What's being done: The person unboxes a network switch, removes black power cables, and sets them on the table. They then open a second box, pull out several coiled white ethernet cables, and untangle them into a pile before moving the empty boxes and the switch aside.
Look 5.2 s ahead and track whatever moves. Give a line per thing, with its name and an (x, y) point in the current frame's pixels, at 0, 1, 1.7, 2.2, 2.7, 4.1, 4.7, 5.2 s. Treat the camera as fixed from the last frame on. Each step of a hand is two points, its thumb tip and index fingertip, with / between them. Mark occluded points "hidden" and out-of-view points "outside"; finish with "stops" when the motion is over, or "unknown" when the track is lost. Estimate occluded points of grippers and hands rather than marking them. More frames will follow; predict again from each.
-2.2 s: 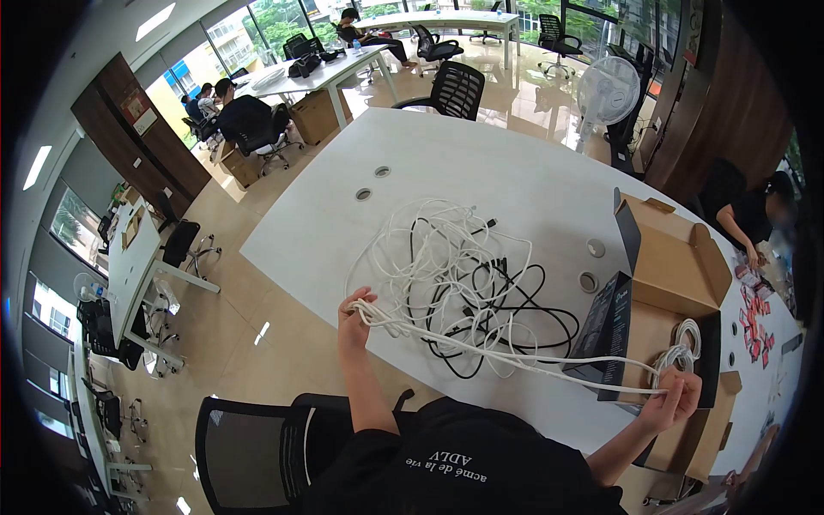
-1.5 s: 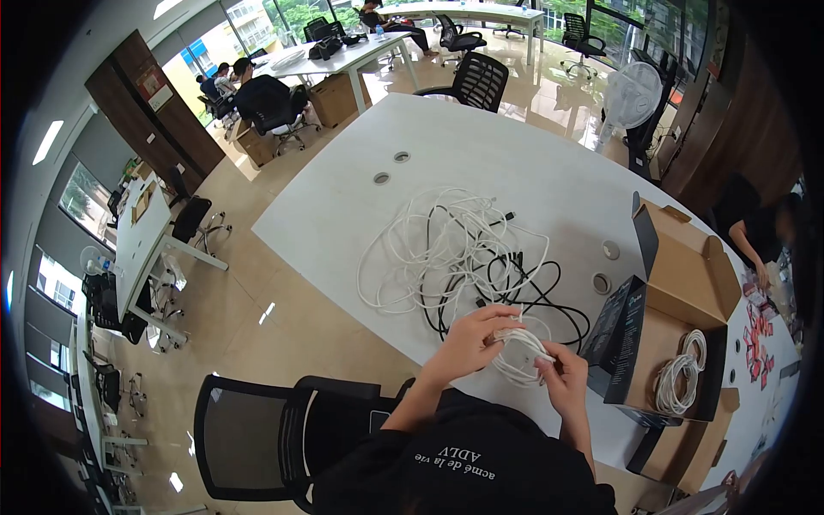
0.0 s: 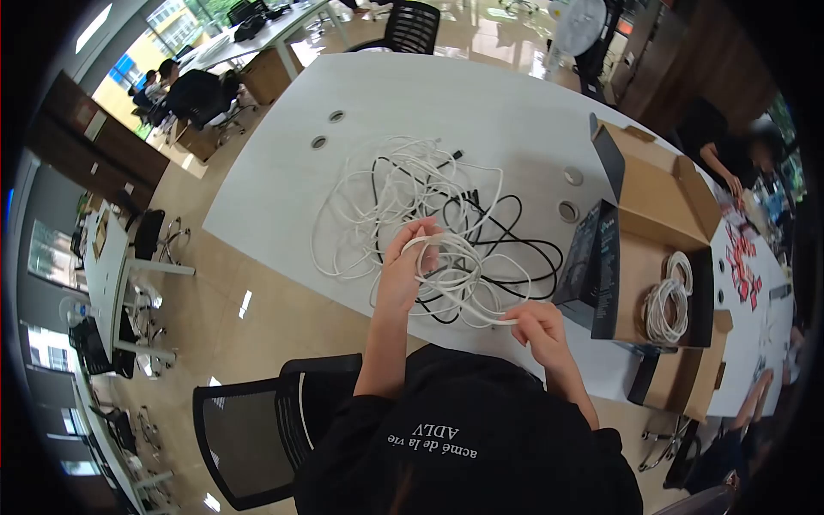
white ethernet cable: (458, 277) (506, 311) (532, 301) (500, 299) (525, 323) hidden hidden hidden
long thick white ethernet cable: (666, 312) (666, 312) (666, 312) (666, 312) (683, 306) (560, 305) (553, 298) (538, 298)
left hand: (421, 233)/(430, 221) (476, 296)/(478, 272) (529, 313)/(532, 301) (340, 221)/(344, 218) (510, 336)/(513, 297) (539, 285)/(546, 286) (537, 281)/(535, 276) (531, 290)/(526, 275)
right hand: (511, 322)/(499, 321) (543, 257)/(524, 252) (525, 254)/(529, 242) (546, 266)/(532, 255) (664, 299)/(675, 287) (618, 301)/(607, 271) (582, 324)/(588, 296) (568, 319)/(575, 297)

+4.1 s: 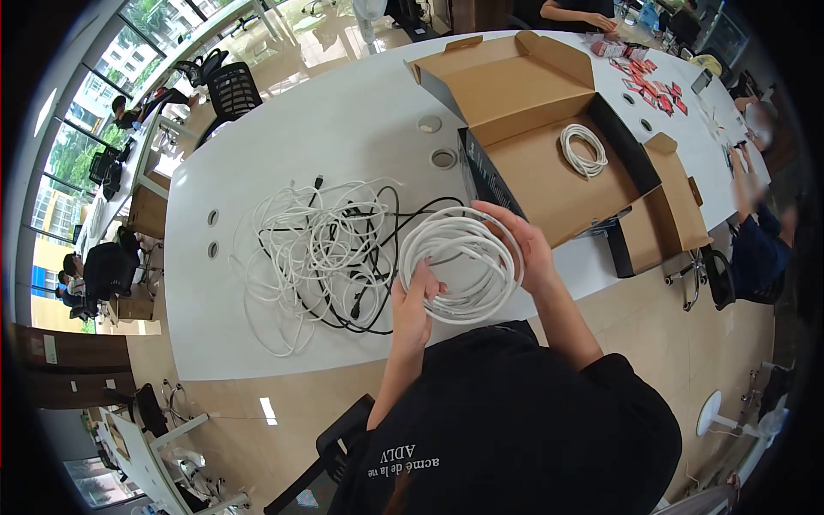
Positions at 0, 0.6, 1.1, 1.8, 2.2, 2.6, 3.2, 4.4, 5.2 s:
long thick white ethernet cable: (460, 264) (448, 263) (439, 270) (457, 274) (417, 273) (429, 268) (367, 271) (353, 288) (424, 242)
left hand: (421, 264)/(432, 259) (418, 261)/(418, 255) (421, 272)/(413, 259) (426, 276)/(440, 281) (428, 281)/(431, 280) (467, 303)/(454, 296) (288, 308)/(304, 298) (258, 349)/(245, 320) (206, 375)/(215, 339)
right hand: (506, 226)/(478, 204) (480, 276)/(468, 245) (474, 273)/(464, 250) (493, 235)/(495, 227) (477, 269)/(479, 261) (448, 289)/(459, 274) (488, 219)/(491, 215) (422, 295)/(395, 263) (483, 200)/(430, 188)

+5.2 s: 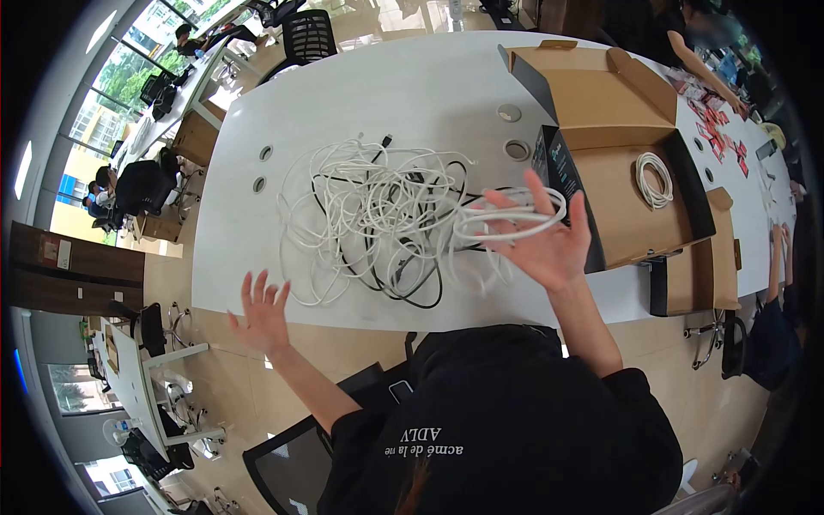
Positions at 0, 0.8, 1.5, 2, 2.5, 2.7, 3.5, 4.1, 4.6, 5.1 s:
long thick white ethernet cable: (496, 225) (427, 252) (413, 219) (397, 199) (397, 199) (397, 199) hidden hidden hidden hidden
short white ethernet cable: (654, 180) (654, 180) (654, 180) (654, 180) (654, 180) (654, 180) (516, 115) (212, 219) (275, 235) (306, 203)
open black cardboard box: (622, 154) (622, 154) (622, 154) (622, 154) (622, 154) (618, 150) (449, 125) (169, 233) (251, 236) (277, 208)
left hand: (230, 309)/(249, 273) (262, 247)/(272, 260) (223, 226)/(226, 226) (240, 206)/(228, 212) (430, 241)/(406, 212) (435, 242)/(413, 215) (458, 248)/(424, 220) (218, 264)/(201, 283) (254, 286)/(244, 284) (280, 257)/(270, 259)
right hand: (574, 201)/(529, 173) (587, 221)/(562, 215) (695, 180)/(675, 156) (649, 208)/(653, 189) (592, 262)/(602, 240) (590, 251)/(599, 234) (499, 277)/(495, 263) (489, 293)/(484, 265) (480, 290)/(474, 261) (456, 306)/(451, 278)

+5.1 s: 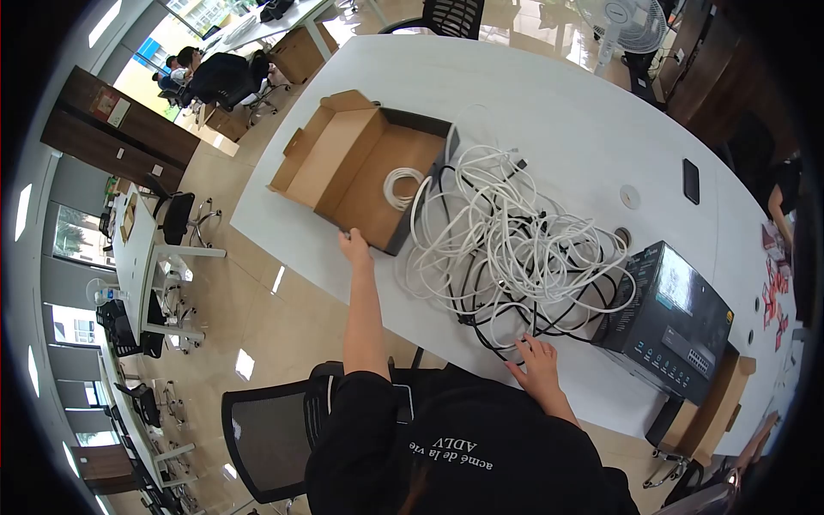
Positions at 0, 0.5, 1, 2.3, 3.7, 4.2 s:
short white ethernet cable: (404, 188) (347, 192) (359, 229) (570, 317) (520, 328) (574, 328)
open black cardboard box: (367, 174) (319, 184) (330, 219) stops
left hand: (352, 229)/(338, 225) (307, 229)/(299, 234) (323, 261)/(299, 251) (552, 355)/(551, 326) (521, 311)/(530, 325) (555, 376)/(549, 339)
right hand: (510, 367)/(519, 341) (498, 386)/(510, 342) unknown

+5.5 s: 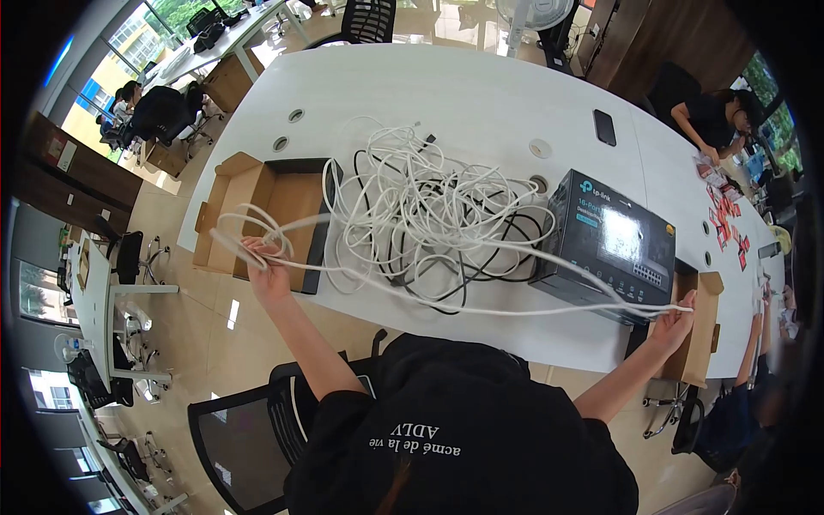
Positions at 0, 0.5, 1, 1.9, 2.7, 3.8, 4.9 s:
short white ethernet cable: (431, 264) (441, 234) (380, 214) hidden hidden hidden hidden
TP-Link network switch box: (609, 245) (609, 245) (609, 245) (614, 248) (608, 247) (597, 264) (621, 261)
left hand: (240, 246)/(243, 241) (382, 222)/(410, 233) (287, 232)/(317, 213) (435, 262)/(415, 253) (451, 289)/(428, 249) (462, 291)/(414, 272) (491, 347)/(480, 339)
right hand: (691, 294)/(689, 288) (539, 291)/(557, 244) (543, 263)/(541, 253) (628, 295)/(628, 297) (612, 290)/(593, 295) (607, 298)/(593, 294) (597, 263)/(624, 242)

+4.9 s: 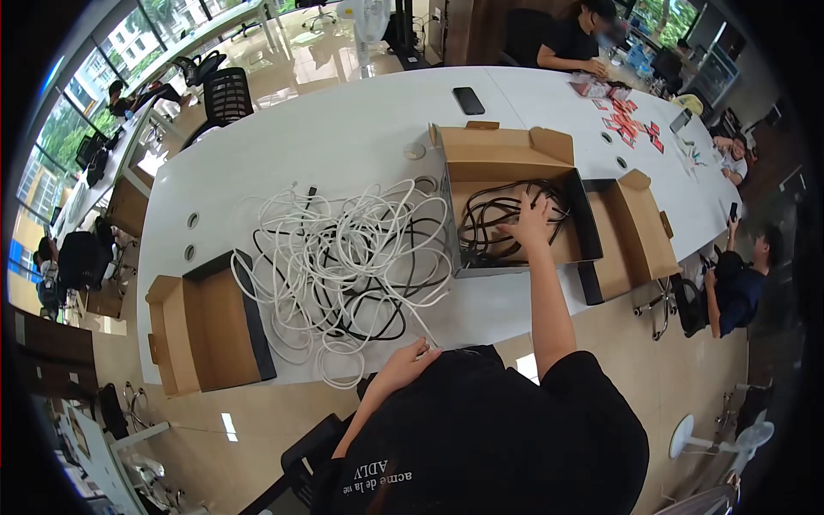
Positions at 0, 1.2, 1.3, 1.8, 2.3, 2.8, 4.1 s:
black power cables: (509, 221) (309, 208) (317, 237) (341, 257) (361, 226) (356, 271) (348, 276)
left hand: (439, 352)/(429, 348) (432, 356)/(424, 340) (429, 357)/(421, 340) (346, 337)/(313, 330) (397, 309)/(348, 309) (411, 348)/(383, 322) (352, 326)/(319, 308)
right hand: (506, 226)/(523, 194) (270, 82)/(280, 45) (283, 139)/(276, 93) (468, 173)/(486, 158) (374, 209)/(377, 204) (445, 306)/(443, 300) (451, 276)/(455, 250)

